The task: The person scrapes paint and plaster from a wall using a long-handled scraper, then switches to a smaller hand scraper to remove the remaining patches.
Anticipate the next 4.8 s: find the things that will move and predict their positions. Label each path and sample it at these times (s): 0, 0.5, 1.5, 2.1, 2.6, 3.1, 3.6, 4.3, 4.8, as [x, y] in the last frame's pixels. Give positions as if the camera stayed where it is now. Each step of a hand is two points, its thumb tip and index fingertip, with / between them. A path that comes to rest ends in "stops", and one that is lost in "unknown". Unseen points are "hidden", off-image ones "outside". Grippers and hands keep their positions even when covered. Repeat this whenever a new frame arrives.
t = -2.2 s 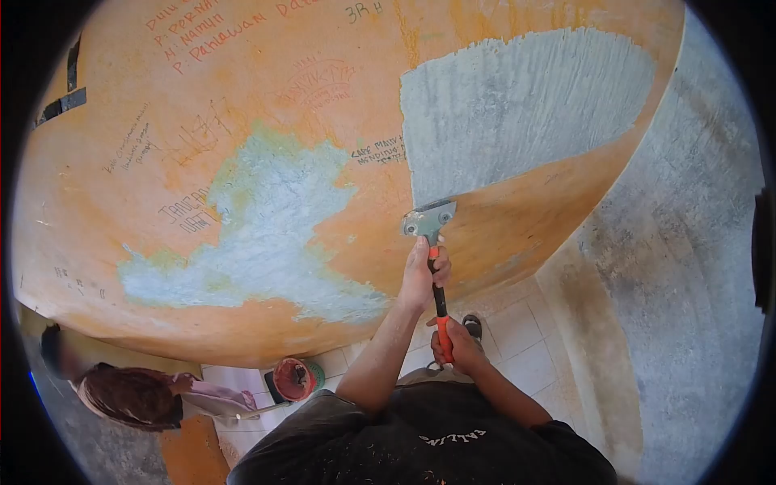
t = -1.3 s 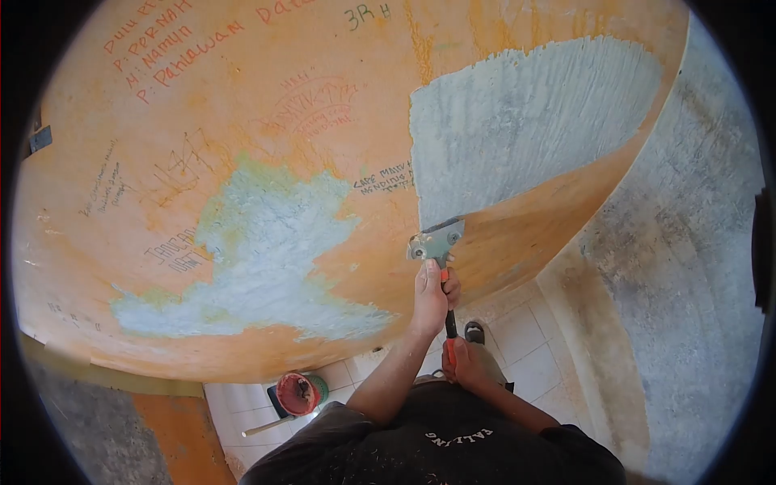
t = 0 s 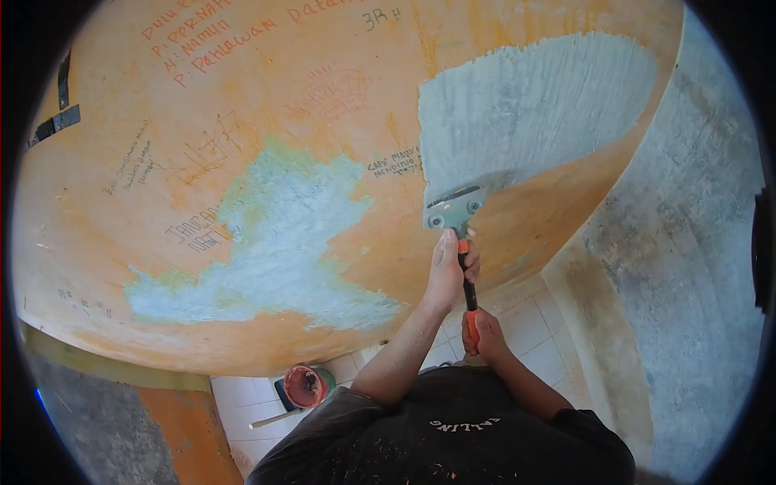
long scraper with orange and black handle: [464, 263] [455, 274] [461, 257] [467, 243] [472, 218] [478, 203] [483, 184] [464, 250] [459, 255]
left hand: [447, 229]/[472, 238] [437, 242]/[460, 249] [439, 221]/[462, 228] [441, 203]/[468, 210] [440, 170]/[473, 179] [440, 148]/[477, 159] [440, 119]/[483, 132] [442, 215]/[467, 222] [442, 219]/[467, 223]
right hand: [480, 310]/[465, 325] [470, 317]/[462, 338] [472, 308]/[466, 331] [483, 298]/[475, 325] [491, 287]/[485, 316] [499, 277]/[492, 308] [507, 259]/[493, 293] [483, 306]/[457, 308] [474, 308]/[452, 313]

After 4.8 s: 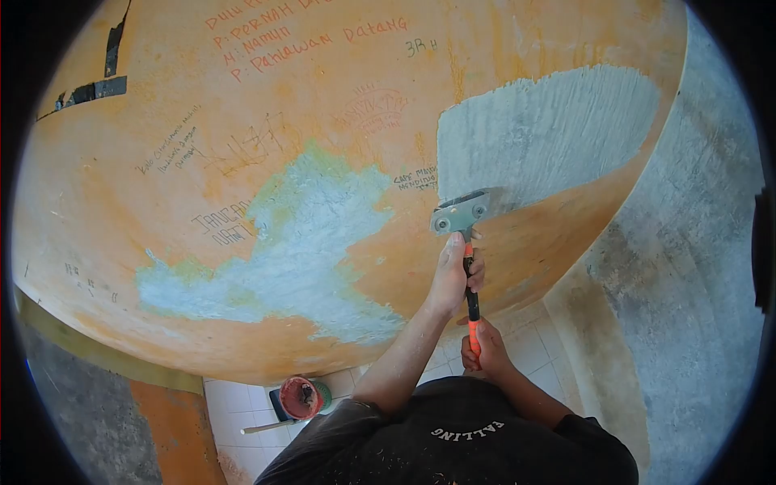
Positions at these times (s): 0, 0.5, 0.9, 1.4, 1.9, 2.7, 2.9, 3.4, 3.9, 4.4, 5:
long scraper with orange and black handle: [469, 269] [474, 248] [479, 236] [470, 287] [465, 291] [463, 289] [465, 286] [470, 279] [475, 257] [471, 235] [467, 266]
left hand: [456, 234]/[479, 239] [457, 210]/[480, 220] [460, 193]/[486, 202] [455, 256]/[479, 262] [452, 261]/[471, 267] stops
right hand: [481, 321]/[459, 326] [479, 309]/[466, 321] [492, 299]/[473, 311] [484, 336]/[468, 335] [479, 337]/[461, 341] [472, 335]/[459, 346] [474, 332]/[463, 345] [477, 325]/[465, 339] [486, 311]/[468, 327] [497, 314]/[474, 308] [491, 332]/[468, 323]

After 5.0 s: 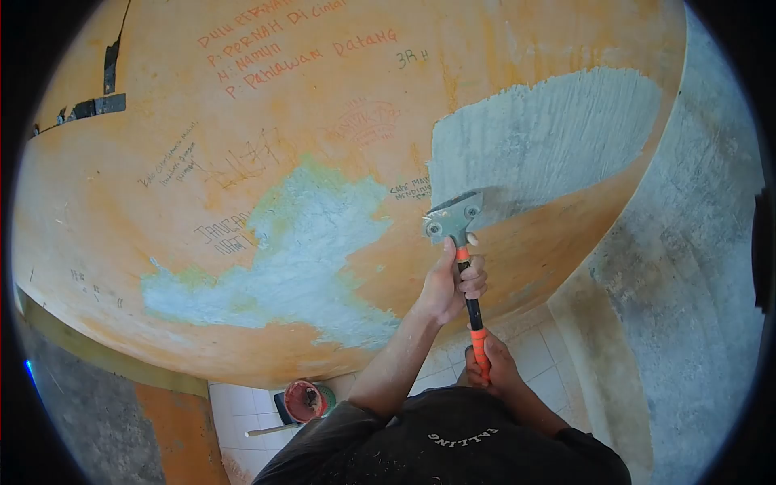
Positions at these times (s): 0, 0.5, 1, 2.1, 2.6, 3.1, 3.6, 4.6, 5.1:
long scraper with orange and black handle: [466, 274] [471, 242] [473, 231] [476, 226] [467, 294] [460, 299] [460, 297] [461, 279] [466, 266]
left hand: [446, 237]/[473, 245] [446, 198]/[481, 206] [446, 185]/[484, 192] [454, 175]/[487, 186] [450, 263]/[477, 271] [444, 270]/[467, 277] [444, 266]/[465, 274] [442, 243]/[466, 252] [442, 225]/[470, 236]
right hand: [490, 339]/[467, 330] [495, 316]/[468, 306] [500, 313]/[471, 305] [502, 309]/[463, 302] [487, 343]/[469, 340] [478, 345]/[460, 344] [474, 343]/[457, 344] [478, 332]/[456, 337] [484, 323]/[460, 328]

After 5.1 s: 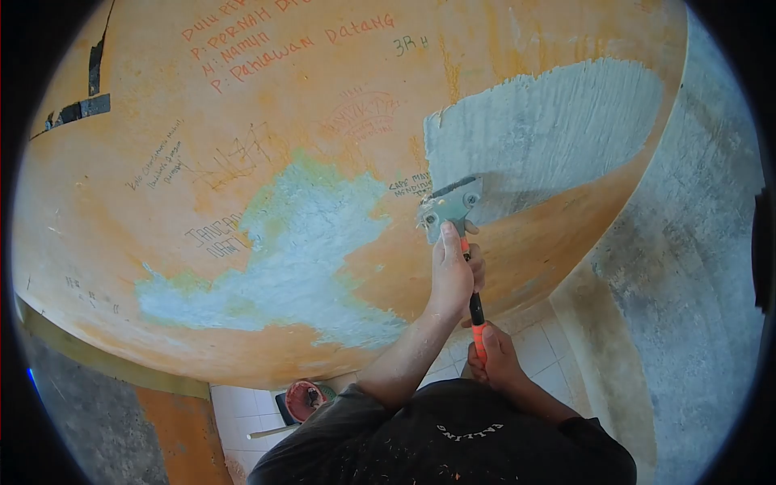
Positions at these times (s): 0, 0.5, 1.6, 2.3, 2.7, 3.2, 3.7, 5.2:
long scraper with orange and black handle: [469, 264] [467, 263] [479, 207] [471, 247] [474, 224] [472, 255] [474, 298] [469, 290]
left hand: [445, 222]/[474, 233] [444, 217]/[475, 229] [447, 149]/[487, 167] [452, 201]/[479, 213] [451, 165]/[481, 183] [455, 208]/[482, 218] [460, 265]/[479, 265] [446, 259]/[475, 263]
right hand: [488, 324]/[464, 329] [483, 329]/[459, 333] [508, 285]/[474, 290] [497, 317]/[469, 316] [496, 302]/[466, 303] [499, 329]/[471, 322] [494, 343]/[476, 349] [492, 330]/[480, 337]

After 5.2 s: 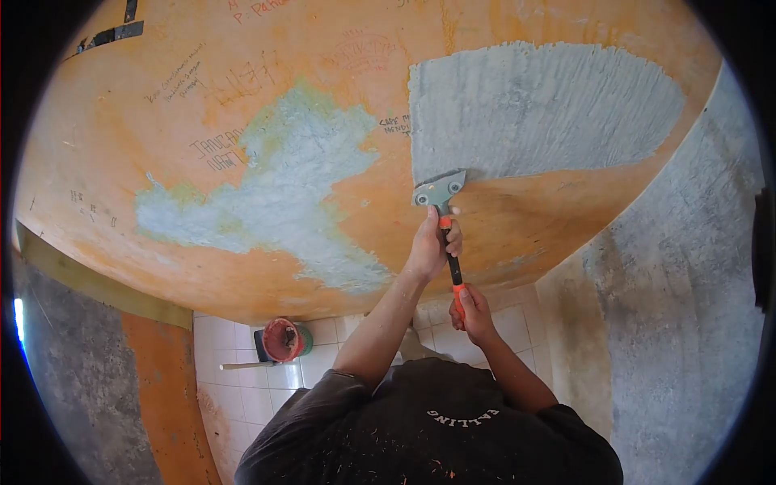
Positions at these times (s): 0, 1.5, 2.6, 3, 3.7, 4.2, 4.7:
long scraper with orange and black handle: [447, 241] [441, 241] [438, 206] [441, 186] [457, 157] [442, 210] [439, 203]
left hand: [429, 205]/[456, 215] [423, 207]/[449, 220] [416, 160]/[447, 179] [416, 131]/[451, 152] [432, 100]/[471, 122] [420, 165]/[452, 180] [417, 152]/[448, 172]
right hand: [464, 288]/[451, 292] [451, 287]/[444, 297] [445, 269]/[432, 285] [452, 252]/[437, 271] [472, 254]/[444, 240] [457, 282]/[437, 274] [447, 280]/[427, 277]

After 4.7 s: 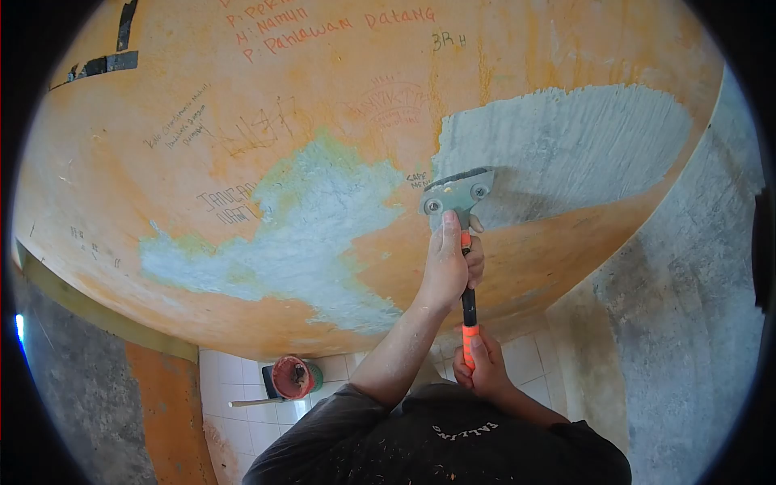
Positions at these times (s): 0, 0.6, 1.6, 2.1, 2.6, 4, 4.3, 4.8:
long scraper with orange and black handle: [467, 259] [472, 247] [479, 222] [481, 212] [476, 275] [464, 292] [464, 290] [461, 279]
left hand: [446, 210]/[478, 228] [449, 192]/[484, 214] [451, 158]/[492, 183] [453, 151]/[493, 175] [462, 234]/[485, 245] [450, 261]/[467, 269] [450, 257]/[467, 265] [448, 243]/[466, 253]
right hand: [475, 335]/[453, 331] [479, 327]/[457, 325] [488, 315]/[461, 317] [492, 303]/[463, 303] [496, 341]/[472, 338] [472, 342]/[459, 345] [472, 339]/[459, 343] [472, 332]/[456, 338]

